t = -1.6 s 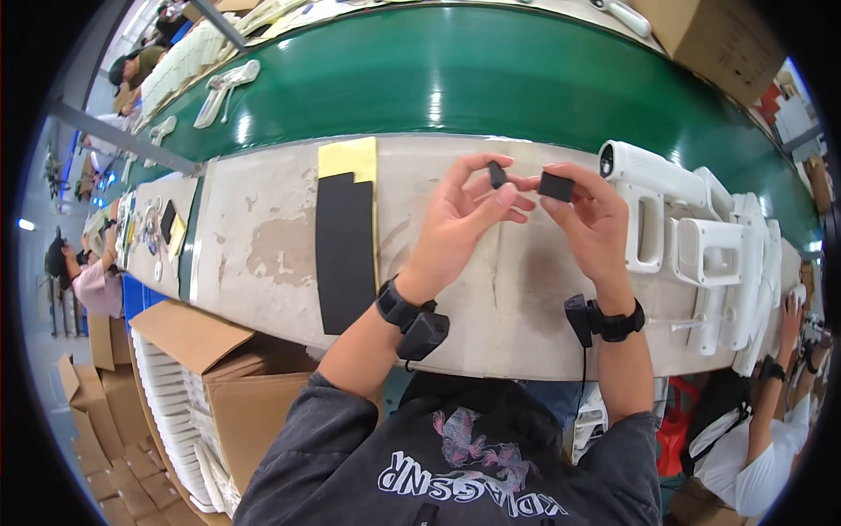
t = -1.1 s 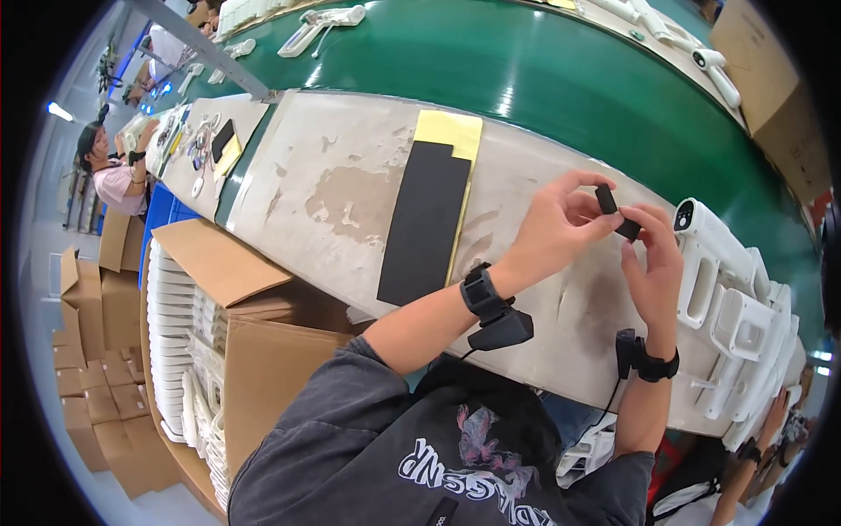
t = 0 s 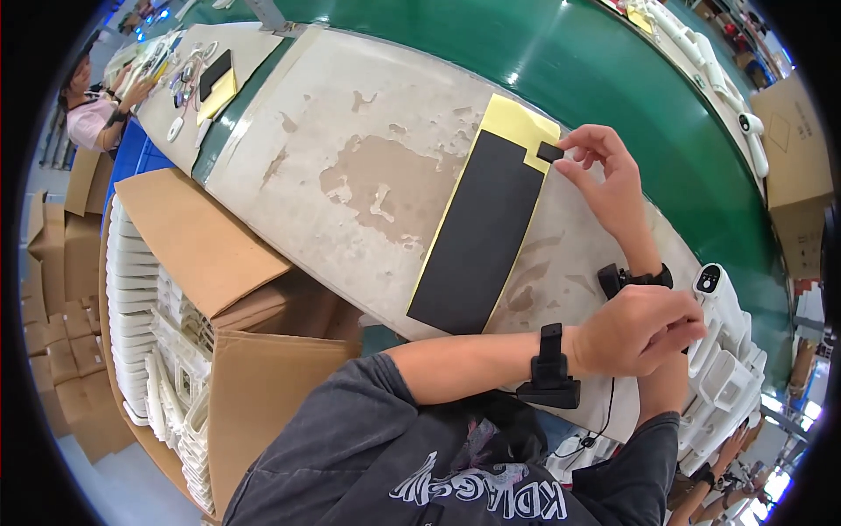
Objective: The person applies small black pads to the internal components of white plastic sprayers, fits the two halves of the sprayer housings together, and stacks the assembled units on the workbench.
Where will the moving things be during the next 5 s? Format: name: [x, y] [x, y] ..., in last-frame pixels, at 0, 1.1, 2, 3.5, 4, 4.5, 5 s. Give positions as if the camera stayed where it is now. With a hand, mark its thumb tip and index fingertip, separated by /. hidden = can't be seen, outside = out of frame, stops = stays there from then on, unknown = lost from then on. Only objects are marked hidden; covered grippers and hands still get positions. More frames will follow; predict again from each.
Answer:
small black foam pad: hidden [689, 303] [658, 237] [545, 107] [563, 134] [588, 181] [588, 181]
white sprayer housing half: hidden hidden hidden [156, 493] [162, 426] [168, 387] [114, 471]
white sprayer housing half: hidden hidden hidden [179, 360] [179, 360] [179, 360] [184, 385]
left hand: [695, 331]/[690, 323] [694, 315]/[693, 300] [656, 230]/[662, 218] [310, 419]/[299, 408] [186, 429]/[170, 413] [184, 395]/[157, 379] [132, 485]/[125, 481]
right hand: [563, 161]/[574, 136] [552, 168]/[555, 141] [677, 258]/[685, 245] [553, 112]/[552, 88] [577, 125]/[535, 117] [420, 192]/[392, 197] [177, 354]/[166, 369]

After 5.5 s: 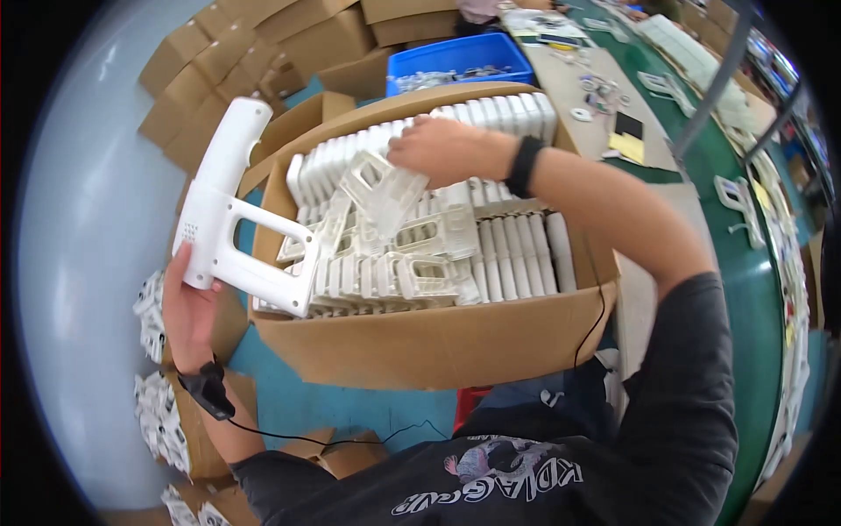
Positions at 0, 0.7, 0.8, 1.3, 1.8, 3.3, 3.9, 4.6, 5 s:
white sprayer housing half: [230, 210] [670, 198] [684, 219] [684, 243] stops
white sprayer housing half: [384, 191] [781, 341] [784, 370] [716, 238] [688, 226] [692, 234] stops
white sprayer housing half: [440, 234] hidden hidden hidden hidden [455, 232] [699, 118] [693, 211] [697, 225]
white sprayer housing half: hidden hidden hidden hidden hidden [327, 231] [308, 153] [674, 154] [682, 184]
left hand: [185, 238]/[200, 224] [683, 166]/[669, 171] [702, 192]/[685, 193] [681, 184]/[662, 181] [655, 240]/[656, 199] [372, 225]/[351, 225] [285, 159]/[294, 142] [674, 138]/[667, 124] [688, 167]/[683, 161]
right hand: [438, 178]/[414, 160] [777, 370]/[782, 362] [779, 392]/[781, 383] [724, 248]/[713, 250] [686, 256]/[707, 227] [472, 202]/[451, 201] [716, 169]/[710, 143] [708, 219]/[697, 220] [728, 227]/[749, 192]

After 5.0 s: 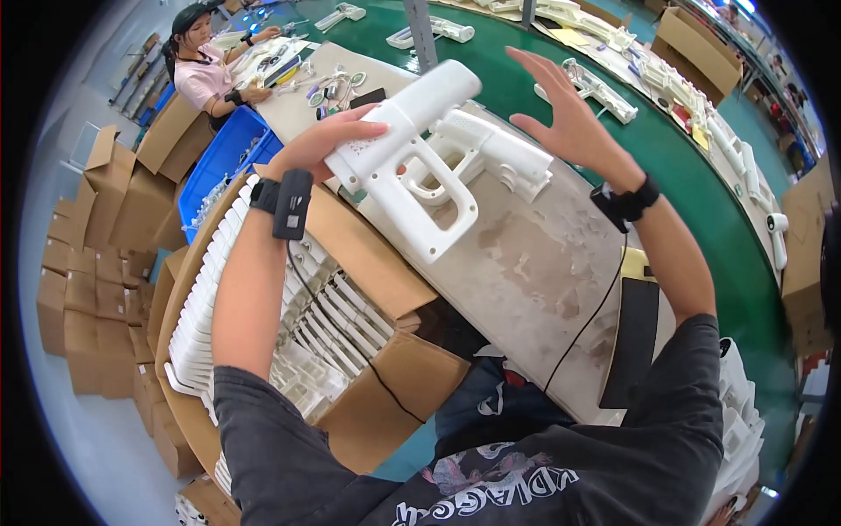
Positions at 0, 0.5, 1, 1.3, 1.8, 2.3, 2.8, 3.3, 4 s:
white sprayer housing half: [407, 142] [463, 117] [477, 124] stops
white sprayer housing half: hidden hidden hidden hidden hidden [268, 372] [173, 373] [289, 177] [473, 113]
left hand: [388, 126]/[401, 110] [381, 72]/[393, 90] [454, 188]/[420, 122] [455, 185]/[428, 118] [210, 273]/[197, 247] [258, 353]/[248, 359] [165, 375]/[165, 353] [157, 272]/[182, 239] [262, 416]/[253, 400]
right hand: [512, 122]/[506, 61] [522, 144]/[509, 88] [507, 167]/[510, 107] [510, 171]/[518, 113] [521, 186]/[495, 139] [394, 358]/[349, 337] [296, 309]/[210, 334] [396, 145]/[330, 86] [521, 144]/[540, 104]

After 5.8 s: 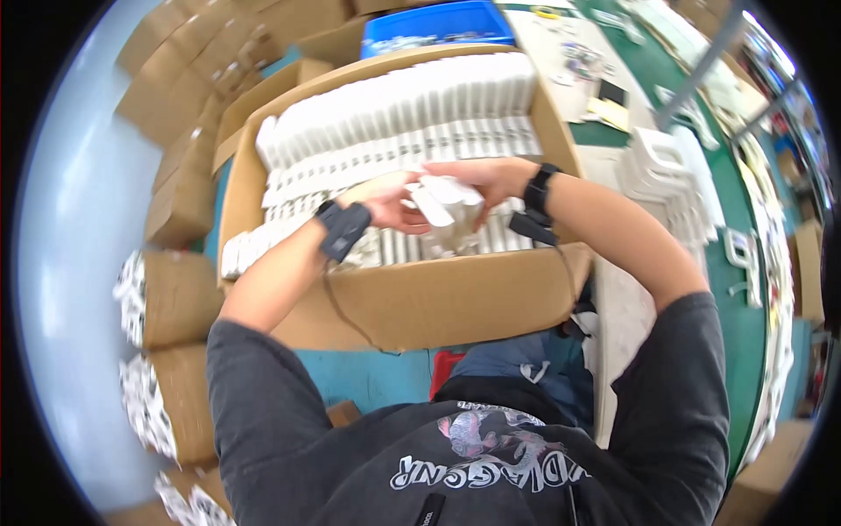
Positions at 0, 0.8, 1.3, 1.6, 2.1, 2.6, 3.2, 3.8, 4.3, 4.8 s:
bunch of white sprayer housing halves: [447, 210] [671, 220] [646, 259] [648, 241] [665, 275] [659, 283] [663, 273] [658, 251] [662, 243] [664, 245]
left hand: [428, 170]/[435, 190] [760, 255]/[760, 265] [703, 253]/[703, 253] [701, 244]/[697, 247] [645, 239]/[620, 223] [644, 262]/[621, 244] [645, 246]/[621, 232] unknown
right hand: [424, 163]/[418, 202] [746, 245]/[728, 231] [698, 255]/[683, 258] [720, 265]/[720, 258] [671, 326]/[697, 268] [675, 339]/[684, 296] [690, 305]/[682, 287] [678, 288]/[675, 278] [680, 283]/[677, 268] [678, 288]/[678, 267]

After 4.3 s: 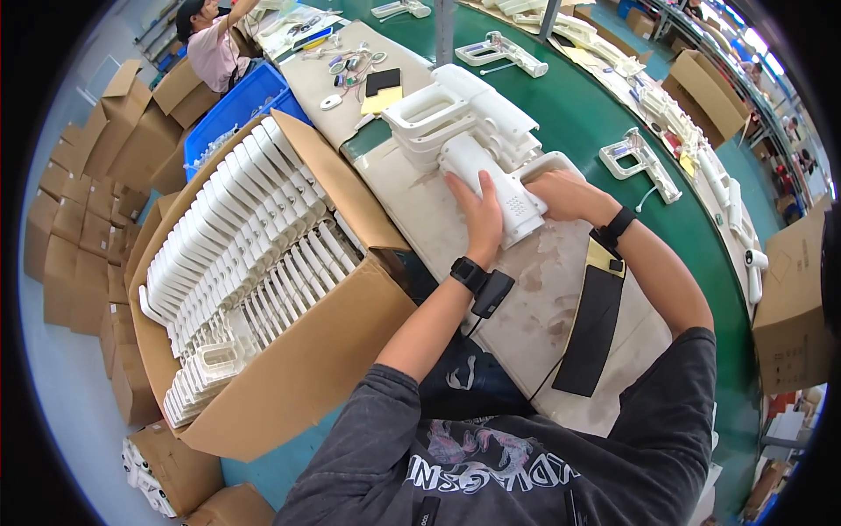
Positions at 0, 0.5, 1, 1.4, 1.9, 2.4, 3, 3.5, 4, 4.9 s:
bunch of white sprayer housing halves: [499, 188] [499, 190] [501, 200] [505, 242] [504, 244] [499, 238] [477, 254] [479, 258] [483, 266] [491, 205]
right hand: [546, 212]/[533, 200] [548, 217]/[533, 198] [546, 225]/[534, 215] [553, 267]/[540, 260] [551, 269]/[538, 262] [549, 269]/[540, 261] [520, 294]/[516, 280] [528, 300]/[518, 287] [530, 312]/[522, 295] [538, 229]/[524, 217]

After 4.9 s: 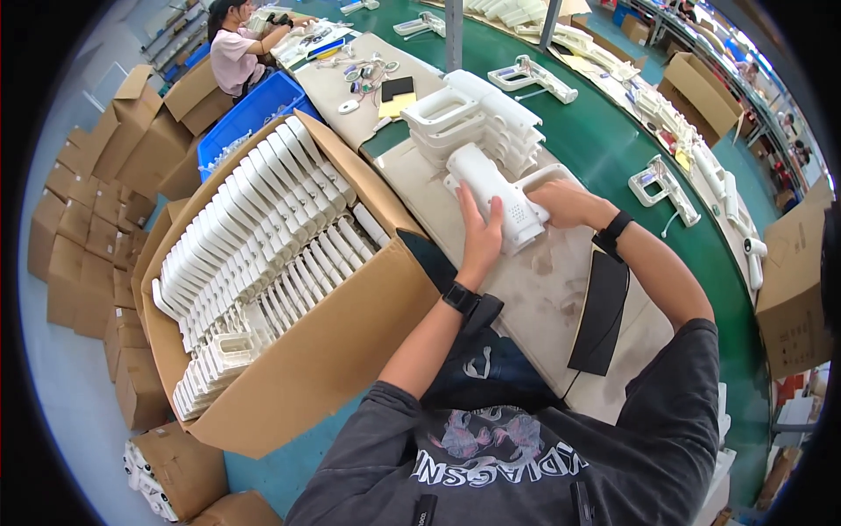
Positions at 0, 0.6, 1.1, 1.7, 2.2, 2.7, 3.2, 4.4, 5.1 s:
bunch of white sprayer housing halves: [503, 197] [499, 179] [509, 179] [466, 200] stops
bunch of white sprayer housing halves: [223, 358] [223, 358] [223, 358] [246, 349] [250, 332] [266, 303] [358, 133] [512, 161] [508, 151]
left hand: [498, 197]/[463, 180] [507, 184]/[464, 167] [276, 314]/[270, 294] [236, 335]/[211, 341] [203, 314]/[236, 324] [211, 274]/[247, 285] [229, 191]/[261, 186] [478, 144]/[453, 139] [474, 160]/[456, 150]
right hand: [547, 219]/[534, 208] [541, 205]/[527, 191] [563, 206]/[532, 189] [418, 286]/[381, 264] [204, 341]/[237, 325] [241, 302]/[248, 300] [409, 65]/[399, 88] [564, 121]/[551, 123] [597, 131]/[564, 135]

